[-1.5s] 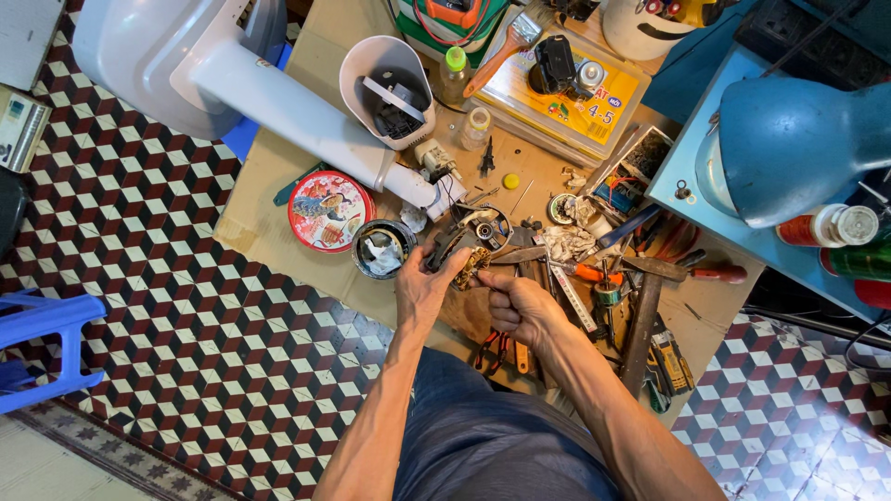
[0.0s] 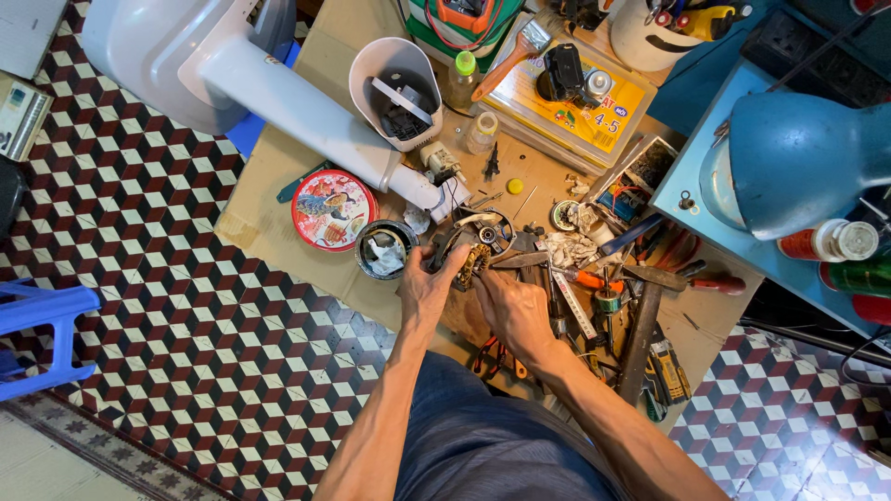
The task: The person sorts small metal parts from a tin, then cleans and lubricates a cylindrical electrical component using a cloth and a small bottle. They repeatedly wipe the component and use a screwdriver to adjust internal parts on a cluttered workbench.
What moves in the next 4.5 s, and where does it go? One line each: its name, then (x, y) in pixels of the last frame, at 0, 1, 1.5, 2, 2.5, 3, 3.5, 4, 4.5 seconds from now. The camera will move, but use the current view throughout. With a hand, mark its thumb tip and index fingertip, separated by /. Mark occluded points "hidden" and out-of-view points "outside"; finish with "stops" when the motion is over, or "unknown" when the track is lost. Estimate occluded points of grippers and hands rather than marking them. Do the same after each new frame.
fan motor with copper windings: (455, 255) (466, 261) (473, 260) (475, 264) (471, 258) (455, 246) (448, 242) (451, 236) (452, 232)
left hand: (463, 250)/(445, 254) (442, 249)/(447, 253) (453, 261)/(446, 244) (458, 270)/(454, 241) (455, 265)/(453, 235) (455, 252)/(443, 227) (454, 246)/(439, 226) (452, 238)/(439, 222) (457, 238)/(435, 224)
right hand: (480, 282)/(484, 286) (454, 296)/(482, 249) (458, 294)/(487, 237) (467, 302)/(493, 240) (468, 298)/(488, 236) (447, 279)/(477, 225) (478, 292)/(491, 265) (472, 260)/(481, 279) (482, 279)/(479, 245)

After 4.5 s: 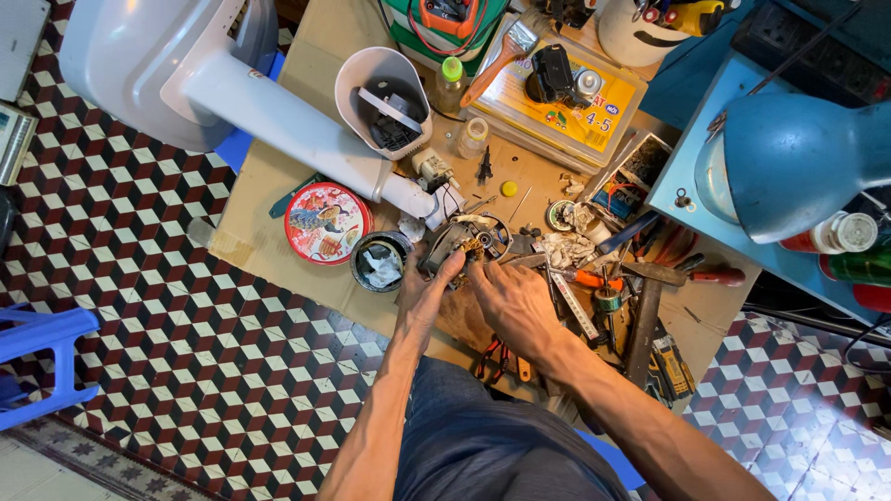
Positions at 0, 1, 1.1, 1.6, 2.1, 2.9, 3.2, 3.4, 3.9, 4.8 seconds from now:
fan motor with copper windings: (451, 252) (452, 257) (451, 256) (454, 259) (454, 251) (440, 265) (442, 282) (448, 289) (438, 279) (454, 277)
thin metal screwdriver: hidden (480, 270) (485, 281) (488, 272) (503, 277) (531, 285) (554, 287) (570, 285) (563, 296) (580, 276)
left hand: (458, 260)/(433, 243) (466, 271)/(435, 248) (468, 271)/(434, 251) (471, 274)/(436, 249) (469, 264)/(431, 246) (456, 272)/(423, 253) (465, 305)/(422, 262) (472, 311)/(429, 266) (458, 291)/(419, 263) (471, 303)/(443, 257)
right hand: (485, 296)/(479, 264) (480, 277)/(476, 290) (483, 287)/(489, 279) (485, 276)/(480, 287) (481, 290)/(482, 278) (554, 301)/(542, 317) (568, 305)/(555, 319) (579, 291)/(567, 302) (566, 309)/(558, 309) (579, 286)/(576, 294)

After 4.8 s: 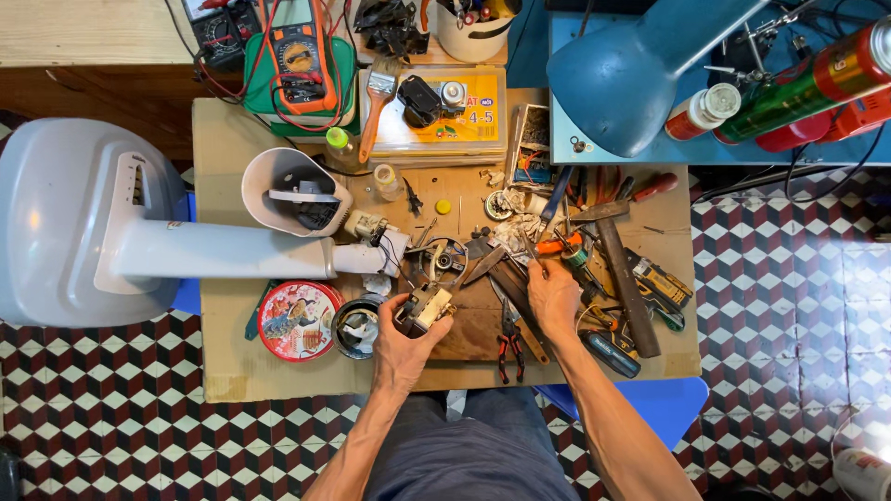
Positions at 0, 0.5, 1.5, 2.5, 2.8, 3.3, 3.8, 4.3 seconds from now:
fan motor with copper windings: (423, 309) (420, 307) (422, 306) (426, 308) (422, 303) (409, 299) (394, 273) (404, 273)
thin metal screwdriver: (530, 250) (530, 270) hidden hidden hidden hidden hidden hidden
red and black handled pliers: (510, 342) (510, 342) (503, 346) (497, 315) (497, 315) (497, 315) (505, 340) (506, 343)
left hand: (447, 324)/(407, 297) (444, 322)/(404, 296) (442, 332)/(401, 273) (435, 334)/(414, 274) (434, 340)/(399, 269) (384, 293)/(402, 283) (367, 268)/(381, 261) (379, 269)/(388, 264)
right hand: (533, 260)/(537, 266) (541, 283)/(553, 289) (513, 301)/(523, 299) (443, 281)/(419, 291) (438, 278)/(424, 279) (428, 279)/(416, 279) (495, 286)/(518, 279) (515, 273)/(522, 268)

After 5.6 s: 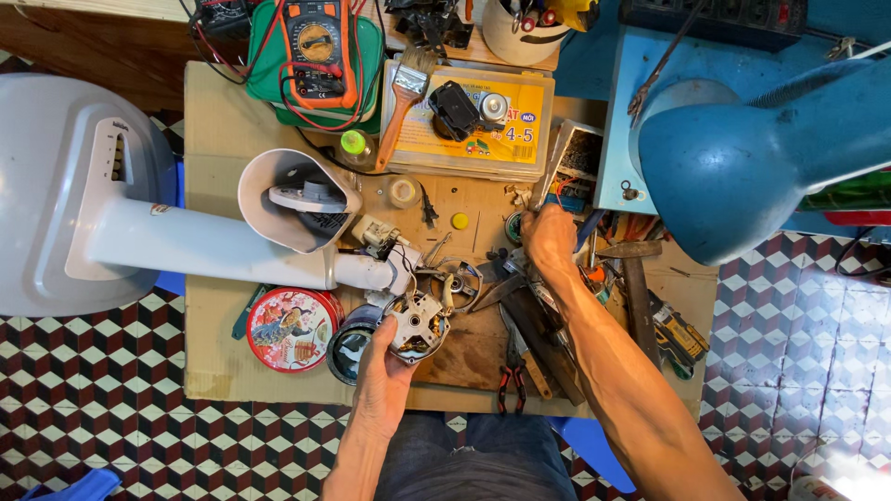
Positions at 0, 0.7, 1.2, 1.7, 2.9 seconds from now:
small thin metal piece: hidden hidden (529, 213) (536, 292) (440, 341)
left hand: (387, 324)/(403, 312) (388, 322)/(404, 310) (384, 322)/(402, 311) (396, 315)/(413, 303) (408, 341)/(414, 317)
right hand: (524, 214)/(536, 221) (518, 211)/(519, 224) (528, 220)/(529, 230) (549, 297)/(547, 308) (449, 351)/(448, 357)

